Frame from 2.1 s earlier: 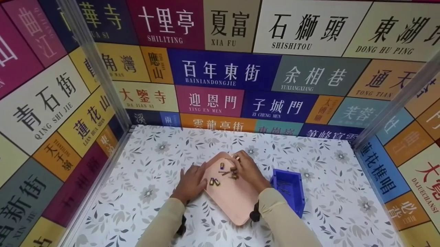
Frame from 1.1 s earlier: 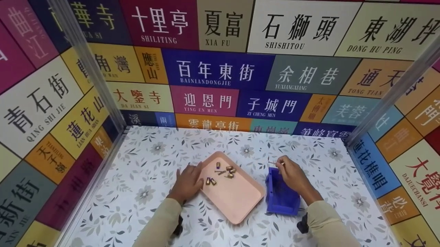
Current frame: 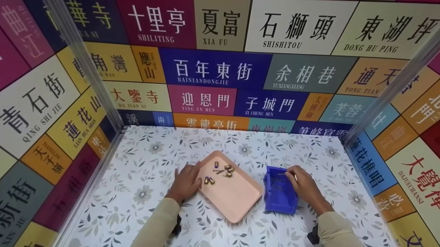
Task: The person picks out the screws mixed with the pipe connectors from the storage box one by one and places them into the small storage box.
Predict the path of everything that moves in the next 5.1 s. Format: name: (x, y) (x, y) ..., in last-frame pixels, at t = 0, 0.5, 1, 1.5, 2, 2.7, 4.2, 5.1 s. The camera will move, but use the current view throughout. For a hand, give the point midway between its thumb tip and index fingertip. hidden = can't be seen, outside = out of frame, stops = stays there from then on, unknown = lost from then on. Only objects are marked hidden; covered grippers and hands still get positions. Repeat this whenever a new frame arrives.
right hand: (291, 170) (289, 171) (283, 168) (254, 167) (235, 165) (227, 167) stops

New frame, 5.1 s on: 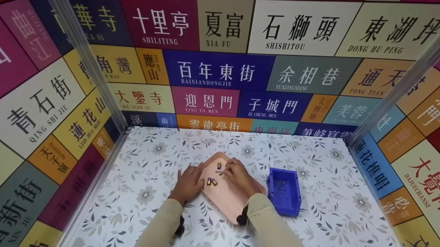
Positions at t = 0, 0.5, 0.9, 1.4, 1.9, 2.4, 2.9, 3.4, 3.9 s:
thin metal screw: hidden (233, 165) (243, 165) (262, 164) (274, 168) (276, 170) hidden hidden hidden
right hand: (229, 168) (235, 163) (248, 160) (268, 160) (280, 164) (282, 166) (270, 165) (242, 160) (226, 163)

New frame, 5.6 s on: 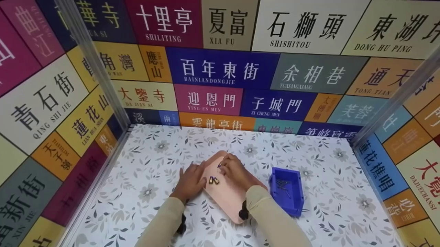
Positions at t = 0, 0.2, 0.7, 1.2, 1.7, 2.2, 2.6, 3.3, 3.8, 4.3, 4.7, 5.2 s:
thin metal screw: hidden (225, 164) (261, 159) (291, 170) (288, 173) (288, 173) (288, 173) hidden hidden hidden hidden hidden
right hand: (227, 160) (230, 160) (265, 156) (296, 168) (294, 169) (294, 170) (294, 171) (288, 170) (252, 167) (236, 169) (233, 165) (233, 165)

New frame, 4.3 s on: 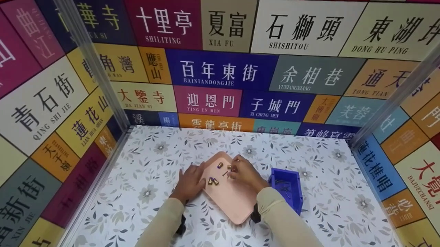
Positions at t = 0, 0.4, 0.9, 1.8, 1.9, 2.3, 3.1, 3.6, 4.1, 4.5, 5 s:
thin metal screw: (229, 174) hidden hidden hidden hidden hidden (228, 169) (241, 161) (263, 164) (281, 167) (286, 170)
right hand: (235, 169) (232, 166) (232, 166) (233, 165) (233, 165) (231, 170) (232, 164) (245, 159) (267, 160) (285, 164) (291, 167)

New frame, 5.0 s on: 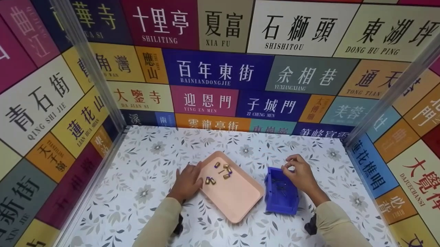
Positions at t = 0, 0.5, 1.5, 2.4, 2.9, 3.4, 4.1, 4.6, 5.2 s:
thin metal screw: (221, 172) (221, 172) (221, 172) (221, 172) hidden hidden hidden hidden (232, 158)
right hand: (287, 165) (288, 167) (266, 166) (226, 165) (221, 164) (222, 167) (221, 167) (221, 164) (236, 154)

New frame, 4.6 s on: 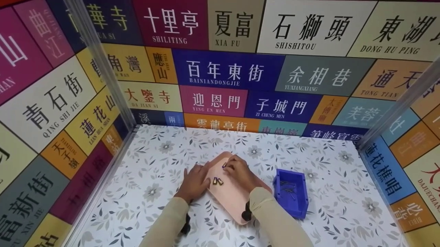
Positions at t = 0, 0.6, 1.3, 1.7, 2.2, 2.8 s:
thin metal screw: hidden (240, 159) (285, 169) (289, 171) stops
right hand: (229, 165) (244, 155) (289, 166) (293, 167) stops

